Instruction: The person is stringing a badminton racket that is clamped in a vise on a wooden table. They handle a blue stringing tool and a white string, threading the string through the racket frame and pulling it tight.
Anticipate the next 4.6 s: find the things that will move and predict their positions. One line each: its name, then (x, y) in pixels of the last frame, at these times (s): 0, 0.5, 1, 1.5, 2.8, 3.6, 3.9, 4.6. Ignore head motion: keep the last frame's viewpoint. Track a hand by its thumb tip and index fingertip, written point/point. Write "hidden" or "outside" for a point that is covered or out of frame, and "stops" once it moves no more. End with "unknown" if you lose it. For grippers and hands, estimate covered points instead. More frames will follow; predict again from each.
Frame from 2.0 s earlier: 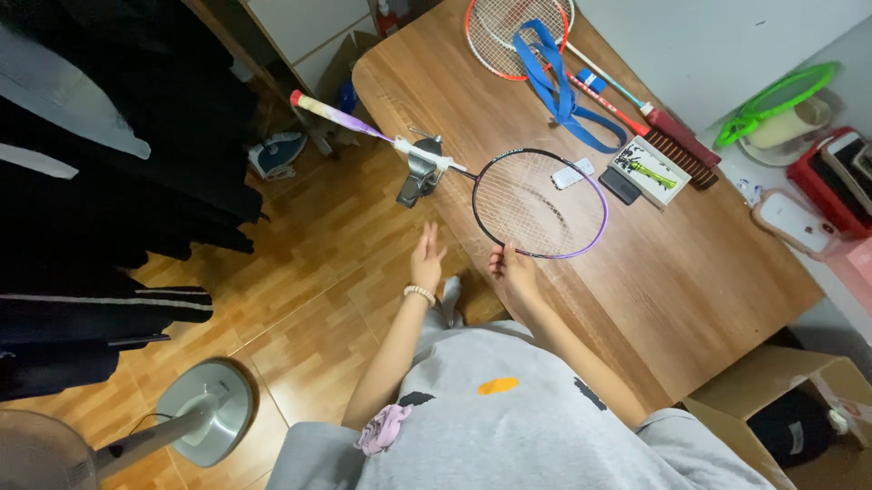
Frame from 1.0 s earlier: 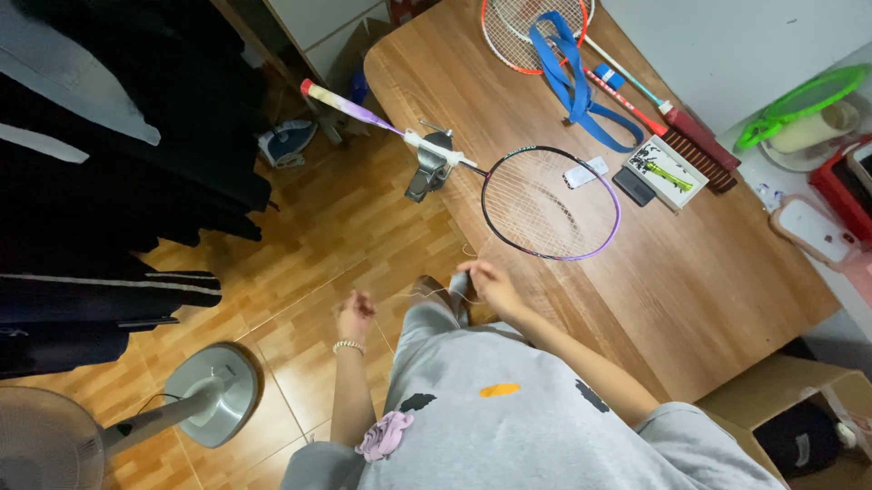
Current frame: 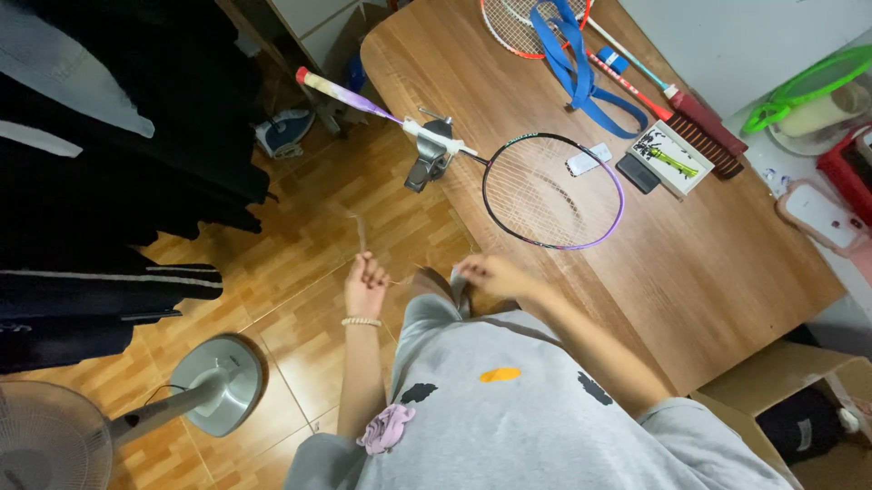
white racket string: (409, 279) (539, 157) (539, 154) (531, 156) (524, 159) (530, 161) (534, 153) (571, 118)
left hand: (360, 255)/(370, 256) (390, 252)/(394, 248) (401, 251)/(410, 247) (419, 249)/(429, 245) (461, 179)/(471, 173) (483, 165)/(487, 153) (504, 156)/(506, 147) (552, 94)/(549, 96)
right hand: (471, 277)/(458, 273) (556, 134)/(553, 128) (554, 134)/(560, 130) (549, 140)/(540, 130) (535, 142)/(538, 138) (540, 135)/(532, 151) (580, 115)/(570, 130) (600, 124)/(600, 117)

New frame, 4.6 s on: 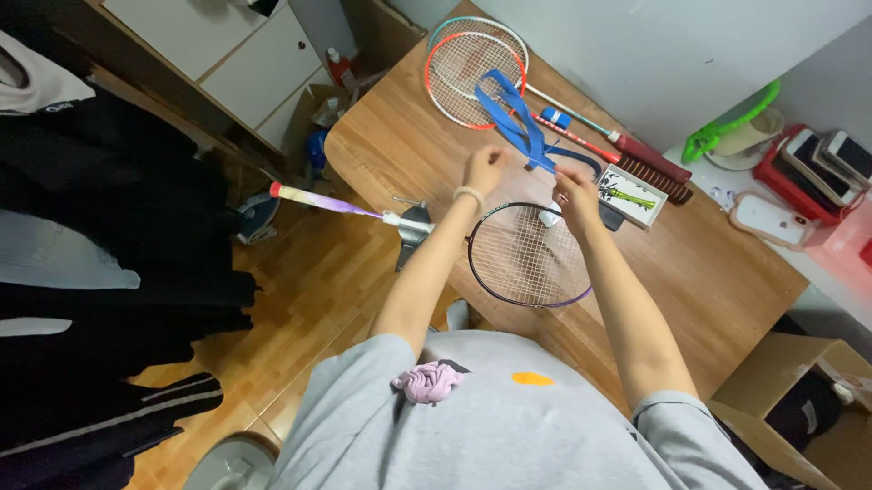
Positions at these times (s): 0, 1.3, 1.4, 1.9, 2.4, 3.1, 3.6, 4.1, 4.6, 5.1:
white racket string: (529, 170) (536, 159) (536, 158) (628, 119) (660, 124) (520, 182) (482, 147) (527, 143) (514, 165) (508, 187)
left hand: (507, 151)/(504, 152) (518, 191)/(519, 177) (515, 190)/(517, 175) (516, 200)/(513, 194) (515, 202)/(511, 200) (498, 195)/(500, 196) (440, 83)/(447, 92) (524, 179)/(517, 162) (497, 161)/(506, 169) (506, 159)/(518, 166)
right hand: (557, 174)/(556, 166) (563, 111)/(560, 118) (586, 105)/(583, 113) (743, 49)/(730, 37) (829, 59)/(822, 40) (537, 173)/(541, 161) (498, 173)/(499, 186) (541, 74)/(530, 93) (527, 157)/(537, 128) (505, 187)/(501, 197)

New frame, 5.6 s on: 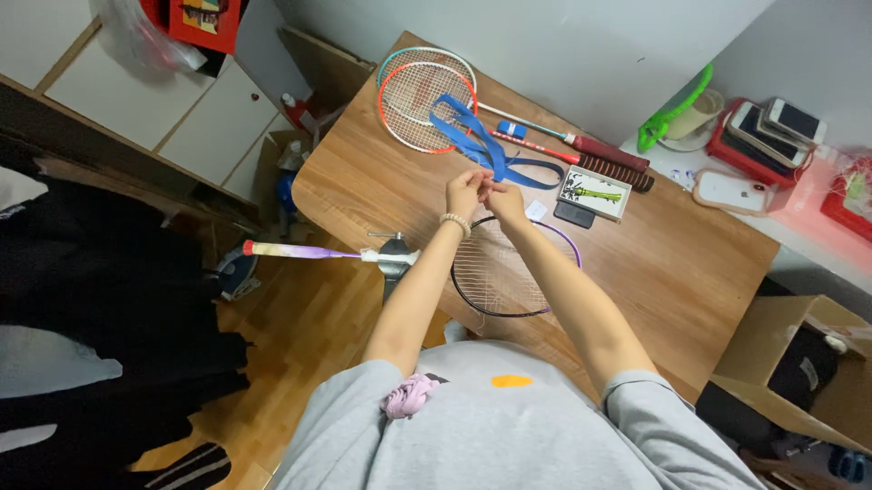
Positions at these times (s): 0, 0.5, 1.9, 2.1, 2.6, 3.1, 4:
white racket string: (486, 193) (486, 189) (485, 208) (480, 225) (474, 269) (483, 284) (498, 238)
left hand: (481, 171)/(491, 174) (478, 171)/(489, 171) (471, 219)/(478, 211) (459, 260)/(463, 260) (471, 303)/(472, 312) (477, 308)/(478, 312) (468, 288)/(475, 291)
right hand: (484, 189)/(477, 192) (482, 188)/(475, 191) (487, 166)/(488, 168) (485, 168)/(480, 173) (481, 229)/(474, 223) (487, 268)/(491, 266) (514, 173)/(518, 187)

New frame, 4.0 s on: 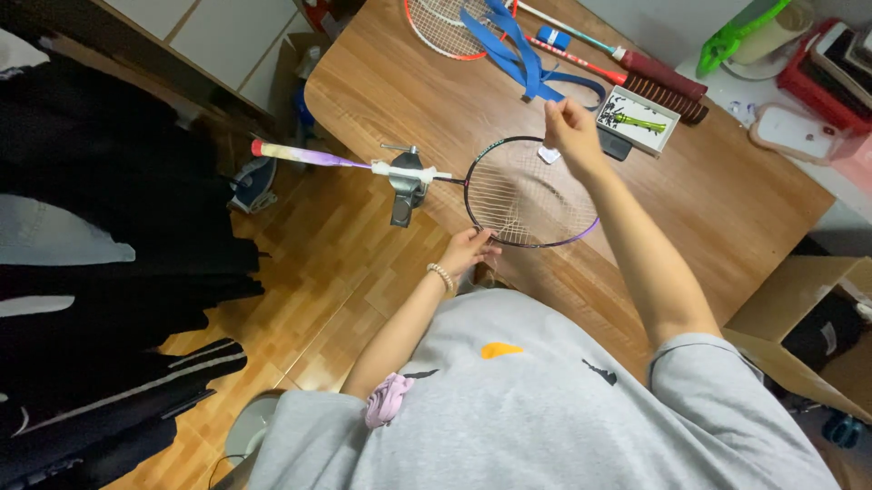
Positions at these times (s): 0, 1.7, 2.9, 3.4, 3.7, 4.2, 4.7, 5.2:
white racket string: (525, 177) hidden (555, 66) (510, 140) (501, 156) (548, 7) (495, 233) (492, 246)

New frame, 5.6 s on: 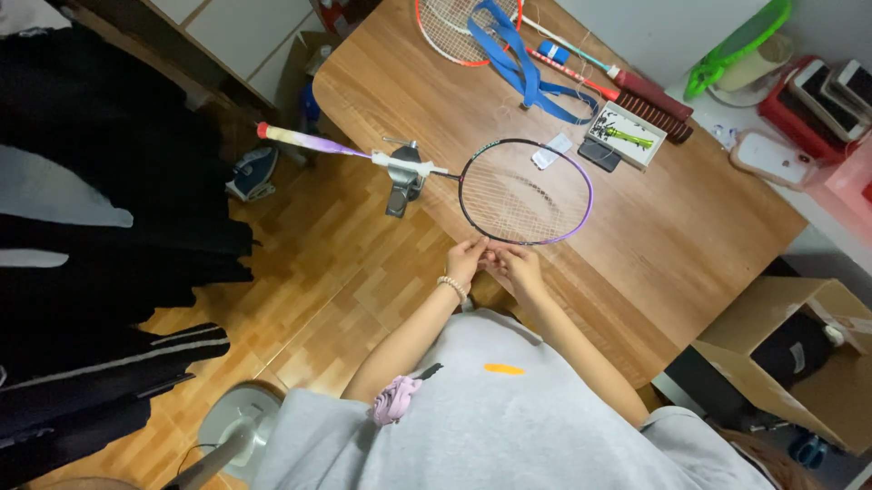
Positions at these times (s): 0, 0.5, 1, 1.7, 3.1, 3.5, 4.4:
white racket string: (490, 250) (490, 254) (491, 255) (493, 263) (485, 270) (461, 257) (494, 268)
left hand: (486, 239)/(490, 244) (482, 242)/(488, 245) (480, 242)/(484, 241) (488, 269)/(493, 271) (481, 267)/(493, 275) (429, 264)/(433, 275) (500, 254)/(507, 261)
right hand: (499, 251)/(490, 247) (495, 244)/(495, 251) (497, 244)/(489, 248) (501, 262)/(491, 267) (469, 337)/(463, 341) (487, 256)/(483, 240) (494, 296)/(490, 298)

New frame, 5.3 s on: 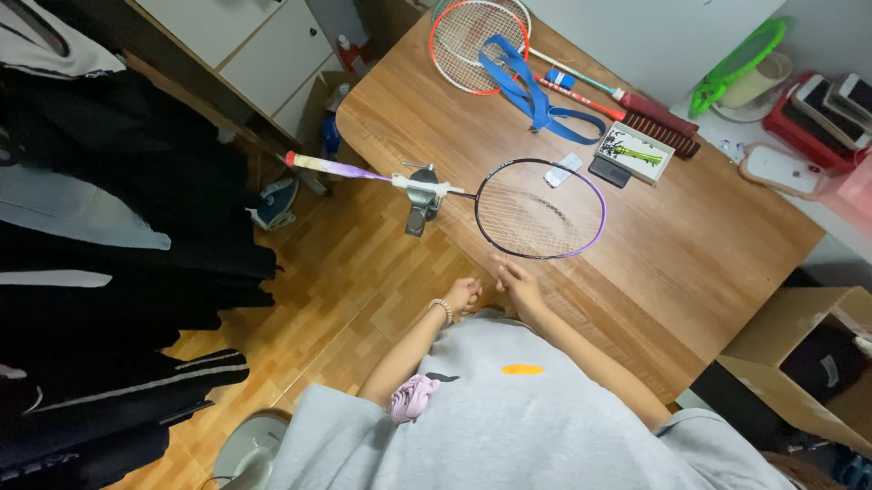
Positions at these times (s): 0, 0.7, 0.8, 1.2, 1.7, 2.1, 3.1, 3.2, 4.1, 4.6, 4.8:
white racket string: (490, 269) (506, 271) (494, 284) (492, 273) (454, 267) (471, 272) (482, 277) (485, 276) (486, 276) (495, 281) (500, 281)
left hand: (481, 278)/(480, 291) (497, 258)/(507, 260) (504, 265)/(510, 267) (483, 268)/(491, 278) (413, 270)/(423, 274) (432, 275)/(442, 280) (459, 290)/(461, 299) (471, 271)/(478, 285) (458, 290)/(462, 296) (471, 298)/(472, 306) (469, 310)/(471, 314)
right hand: (500, 267)/(494, 259) (506, 293)/(508, 297) (494, 318)/(497, 320) (488, 320)/(478, 315) (496, 257)/(481, 255) (496, 267)/(490, 261) (479, 319)/(478, 320) (476, 324)/(474, 324) (502, 265)/(494, 263) (504, 267)/(501, 273) (499, 297)/(483, 298)

